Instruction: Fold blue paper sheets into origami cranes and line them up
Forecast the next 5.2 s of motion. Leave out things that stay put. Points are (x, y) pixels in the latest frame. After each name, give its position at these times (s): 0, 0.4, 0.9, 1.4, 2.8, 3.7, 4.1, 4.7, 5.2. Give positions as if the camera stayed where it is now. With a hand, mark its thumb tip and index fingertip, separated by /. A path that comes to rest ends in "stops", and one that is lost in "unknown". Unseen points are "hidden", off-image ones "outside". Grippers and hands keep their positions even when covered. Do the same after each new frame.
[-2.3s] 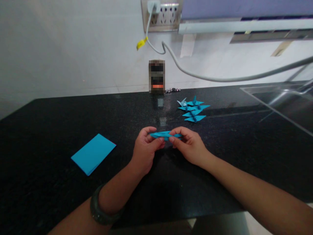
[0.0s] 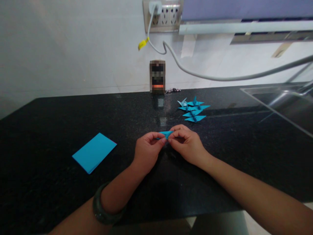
left hand: (167, 140)/(165, 138) (166, 140)/(164, 137) (166, 140)/(162, 136) (168, 136)/(164, 133) (162, 136)/(164, 137) (163, 136)/(165, 138) (168, 137)/(167, 136) (167, 136)/(167, 138) (169, 138)/(168, 138)

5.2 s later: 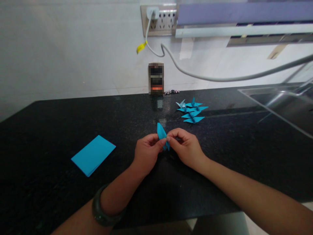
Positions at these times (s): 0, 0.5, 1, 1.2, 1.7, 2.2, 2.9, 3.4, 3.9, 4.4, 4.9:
left hand: (168, 140)/(167, 140) (166, 137)/(164, 140) (165, 136)/(162, 139) (163, 135)/(160, 140) (167, 140)/(165, 142) (168, 141)/(167, 144) (168, 139)/(166, 142) (166, 138)/(165, 143) (166, 139)/(167, 144) (167, 140)/(167, 145) (168, 142)/(168, 146)
right hand: (169, 138)/(168, 141) (166, 140)/(168, 140) (166, 145)/(166, 140) (166, 149)/(165, 137) (167, 141)/(168, 143) (168, 141)/(170, 146) (165, 144)/(170, 145) (166, 143)/(167, 146) (167, 139)/(168, 142) stops

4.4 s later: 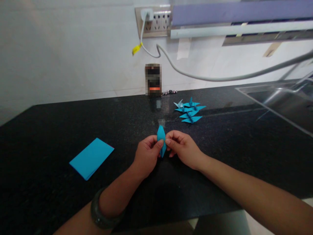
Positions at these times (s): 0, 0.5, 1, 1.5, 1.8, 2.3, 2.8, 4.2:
left hand: (165, 141)/(165, 146) (165, 143)/(166, 147) (164, 140)/(163, 145) (163, 140)/(163, 145) (164, 139)/(163, 144) (167, 142)/(164, 147) (164, 140)/(159, 148) (159, 135)/(155, 145)
right hand: (165, 141)/(165, 143) (166, 141)/(166, 144) (164, 142)/(166, 144) (162, 142)/(166, 145) (161, 143)/(166, 148) (162, 147)/(168, 150) (159, 149)/(170, 154) (159, 151)/(167, 153)

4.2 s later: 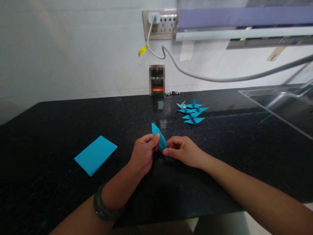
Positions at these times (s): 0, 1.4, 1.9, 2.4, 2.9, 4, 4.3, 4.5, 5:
partly folded blue paper crane: (159, 138) (168, 141) (172, 147) (171, 143) (184, 129) (170, 140) (168, 140) (166, 139) (169, 140)
left hand: (163, 134)/(159, 144) (172, 147)/(172, 150) (177, 156)/(177, 158) (175, 150)/(172, 154) (170, 143)/(167, 154) (173, 147)/(173, 148) (171, 146)/(171, 147) (170, 144)/(170, 146) (172, 147)/(172, 148)
right hand: (162, 150)/(169, 153) (164, 145)/(168, 143) (166, 142)/(175, 149) (169, 137)/(172, 145) (181, 124)/(191, 132) (168, 142)/(172, 140) (171, 140)/(171, 132) (172, 142)/(168, 137) (172, 143)/(171, 144)

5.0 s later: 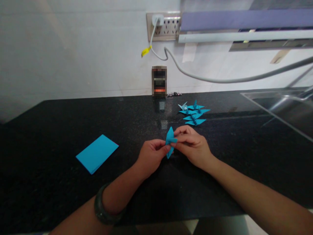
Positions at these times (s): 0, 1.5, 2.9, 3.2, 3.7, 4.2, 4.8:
partly folded blue paper crane: (170, 141) (171, 143) (170, 139) (170, 146) (171, 142) (173, 150) (171, 145)
left hand: (173, 147)/(173, 149) (171, 143)/(174, 147) (169, 139)/(169, 147) (173, 143)/(175, 146) (172, 144)/(170, 142) (170, 146)/(168, 143) (173, 145)/(172, 144)
right hand: (173, 144)/(172, 144) (177, 147)/(165, 147) (171, 147)/(169, 142) (172, 146)/(172, 145) (169, 147)/(171, 143) (174, 145)/(174, 144) (175, 139)/(171, 138)

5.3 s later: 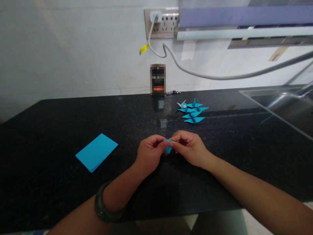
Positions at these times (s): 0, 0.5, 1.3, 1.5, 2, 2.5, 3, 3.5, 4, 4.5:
partly folded blue paper crane: (168, 146) (168, 145) (167, 137) (167, 138) (168, 138) (169, 138) (169, 139) (169, 138) (169, 138) (170, 141)
left hand: (170, 141)/(168, 145) (169, 140)/(167, 146) (168, 137)/(168, 147) (170, 139)/(167, 148) (169, 139)/(167, 149) (168, 142)/(168, 134) (166, 144)/(169, 141) (165, 142)/(169, 143) (165, 142)/(169, 141) (167, 144)/(167, 144)
right hand: (168, 144)/(171, 145) (167, 145)/(174, 149) (172, 139)/(172, 144) (176, 135)/(173, 142) (172, 138)/(171, 141) (174, 139)/(174, 143) (173, 141)/(175, 147) (173, 143)/(168, 138) (174, 141)/(171, 142) (174, 141)/(170, 145)

